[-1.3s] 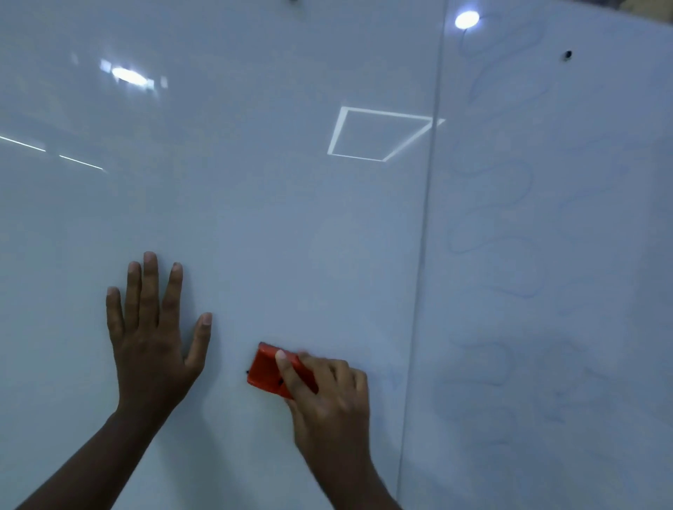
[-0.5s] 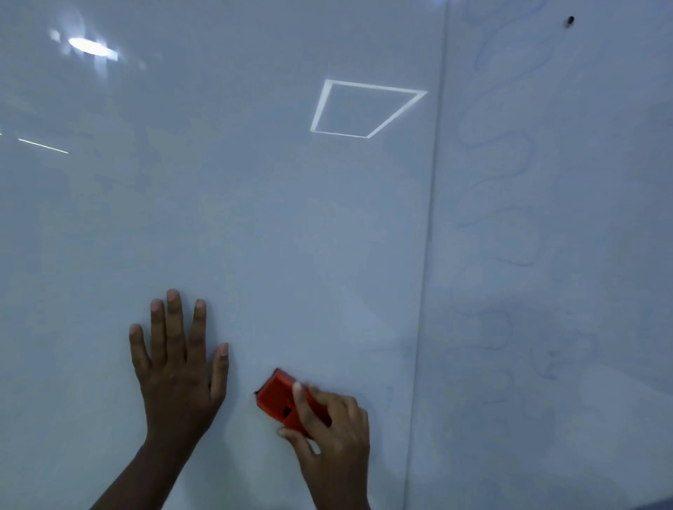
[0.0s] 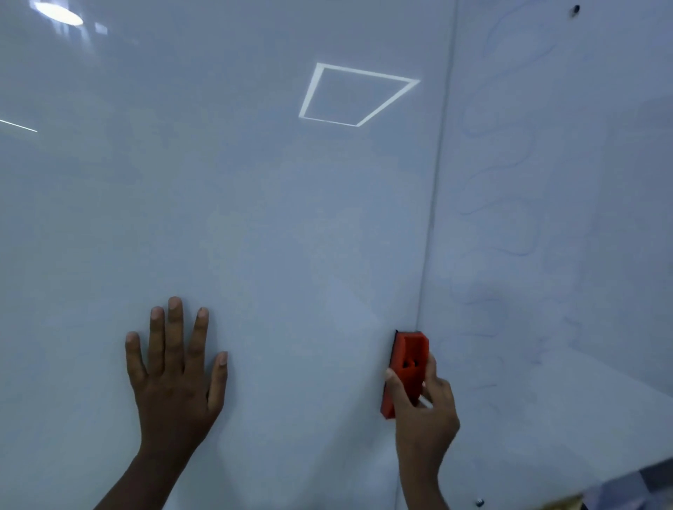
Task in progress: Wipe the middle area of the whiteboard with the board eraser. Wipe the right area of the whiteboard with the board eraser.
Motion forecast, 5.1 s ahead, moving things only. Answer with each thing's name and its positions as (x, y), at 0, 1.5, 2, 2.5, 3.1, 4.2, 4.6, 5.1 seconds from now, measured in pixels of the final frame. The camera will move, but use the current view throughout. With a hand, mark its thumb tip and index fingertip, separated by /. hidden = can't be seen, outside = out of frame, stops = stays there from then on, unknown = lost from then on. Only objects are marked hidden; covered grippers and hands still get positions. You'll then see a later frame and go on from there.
red board eraser: (405, 372) (362, 480) (392, 432) outside (320, 508) (267, 482) outside (403, 504)
left hand: (214, 350)/(190, 310) (217, 378)/(197, 338) (217, 381)/(196, 343) (217, 383)/(198, 344) (218, 385)/(198, 347) (222, 392)/(204, 354) (251, 413)/(222, 373) (351, 453)/(348, 406)
right hand: (389, 375)/(431, 352) (352, 480)/(384, 458) (383, 429)/(413, 421) outside (323, 499)/outside (246, 493)/(291, 453) outside (406, 499)/(412, 490)

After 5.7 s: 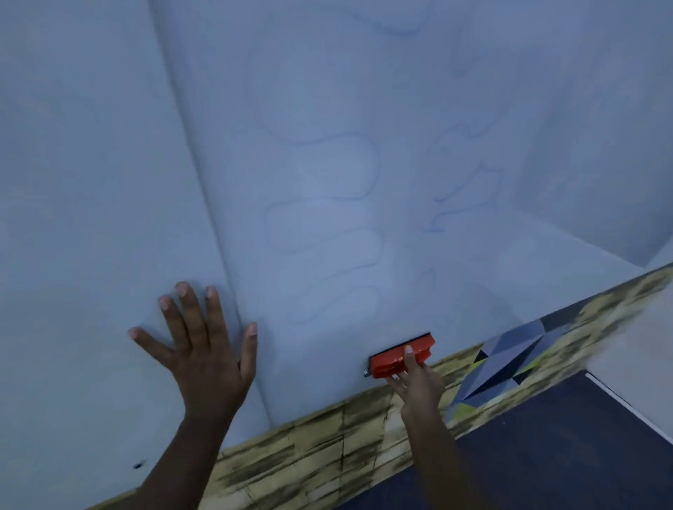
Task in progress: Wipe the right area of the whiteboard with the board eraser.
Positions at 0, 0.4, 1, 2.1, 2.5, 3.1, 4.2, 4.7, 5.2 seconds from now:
red board eraser: (401, 356) (390, 353) (318, 403) (387, 320) (330, 364) (451, 279) (375, 235) (507, 190) (357, 206)
left hand: (246, 319)/(196, 288) (243, 318)/(199, 292) (251, 328)/(215, 303) (237, 280)/(213, 239) (238, 282)/(212, 242) (247, 284)/(215, 244) (237, 294)/(218, 247) (236, 289)/(219, 245) (192, 235)/(150, 182)
right hand: (407, 351)/(405, 356) (392, 349)/(394, 356) (321, 399)/(324, 398) (380, 335)/(394, 308) (331, 374)/(323, 349) (457, 274)/(470, 268) (371, 251)/(405, 211) (516, 176)/(522, 171) (325, 225)/(364, 180)

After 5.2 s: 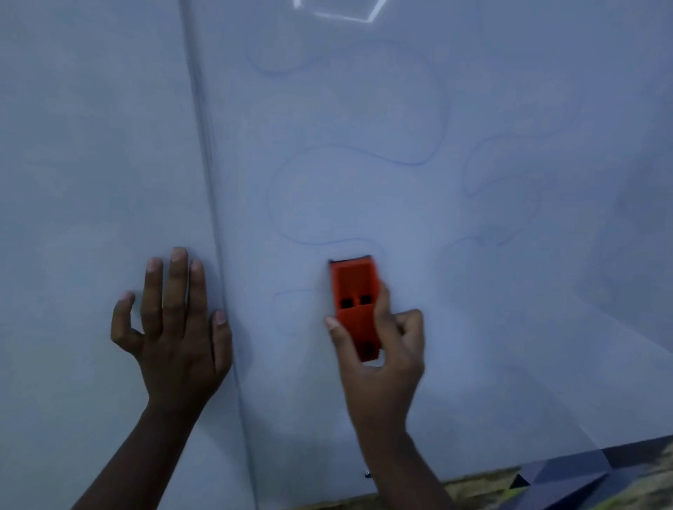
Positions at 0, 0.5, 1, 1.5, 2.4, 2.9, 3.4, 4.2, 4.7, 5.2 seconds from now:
red board eraser: (356, 305) (280, 365) (339, 273) (531, 212) (260, 197) (496, 174) (584, 103) outside outside outside
left hand: (205, 310)/(179, 264) (197, 310)/(178, 266) (197, 310)/(178, 263) (176, 217)/(154, 157) (173, 167)/(136, 91) (163, 171)/(134, 101) (162, 111)/(128, 23) (155, 131)/(127, 59) outside outside
right hand: (322, 320)/(367, 280) (262, 384)/(292, 331) (330, 293)/(373, 246) (526, 205)/(573, 187) (236, 215)/(288, 155) (483, 168)/(527, 150) (568, 82)/(611, 78) outside outside (498, 0)/outside

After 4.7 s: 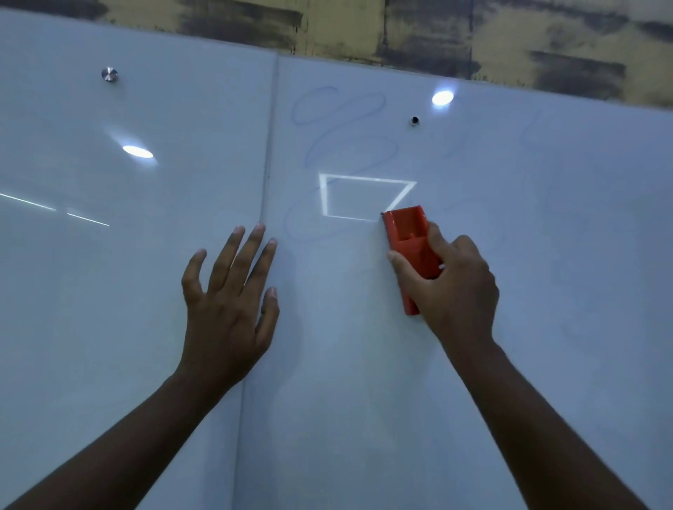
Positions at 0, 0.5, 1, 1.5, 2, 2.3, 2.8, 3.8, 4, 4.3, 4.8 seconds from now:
red board eraser: (414, 256) (427, 285) (476, 247) (311, 206) (390, 157) (406, 149) (334, 98) (470, 145) (449, 108) (492, 107) (528, 133)
left hand: (265, 287)/(260, 240) (261, 284)/(251, 238) (261, 285)/(251, 240) (240, 216)/(232, 171) (247, 214)/(241, 170) (251, 187)/(248, 142) (252, 187)/(247, 141) (338, 173)/(333, 136) (370, 182)/(364, 144) stops
right hand: (395, 253)/(430, 220) (435, 294)/(457, 252) (466, 245)/(504, 217) (306, 208)/(333, 166) (379, 165)/(412, 123) (388, 151)/(430, 117) (322, 100)/(359, 61) (458, 152)/(495, 115) (439, 111)/(477, 76) (492, 109)/(530, 76) (519, 135)/(559, 106)

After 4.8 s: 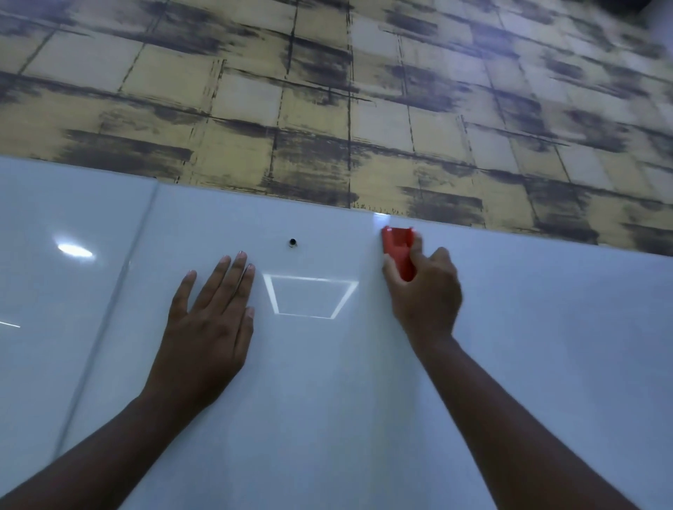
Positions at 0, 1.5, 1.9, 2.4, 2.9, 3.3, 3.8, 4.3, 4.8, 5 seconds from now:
red board eraser: (401, 256) (404, 402) (529, 384) outside outside outside outside outside outside outside
left hand: (240, 309)/(240, 267) (271, 413)/(244, 363) (277, 420)/(250, 371) (278, 445)/(252, 392) (284, 495)/(259, 437) outside/(263, 481) outside outside outside outside
right hand: (391, 257)/(423, 233) (415, 404)/(426, 354) (520, 388)/(548, 356) outside outside/(599, 504) outside outside outside outside outside

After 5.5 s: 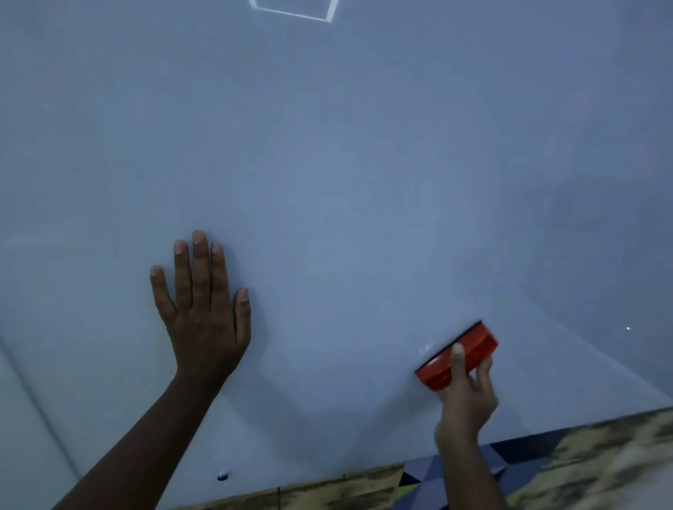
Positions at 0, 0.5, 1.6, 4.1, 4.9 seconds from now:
red board eraser: (456, 356) (419, 362) (359, 383) (486, 377) (539, 367)
left hand: (235, 285)/(201, 245) (241, 305)/(209, 267) (248, 339)/(221, 302) (371, 358)/(368, 331) (362, 307)/(369, 274)
right hand: (455, 355)/(482, 360) (419, 355)/(450, 360) (345, 381)/(371, 376) (496, 372)/(500, 374) (554, 352)/(549, 364)

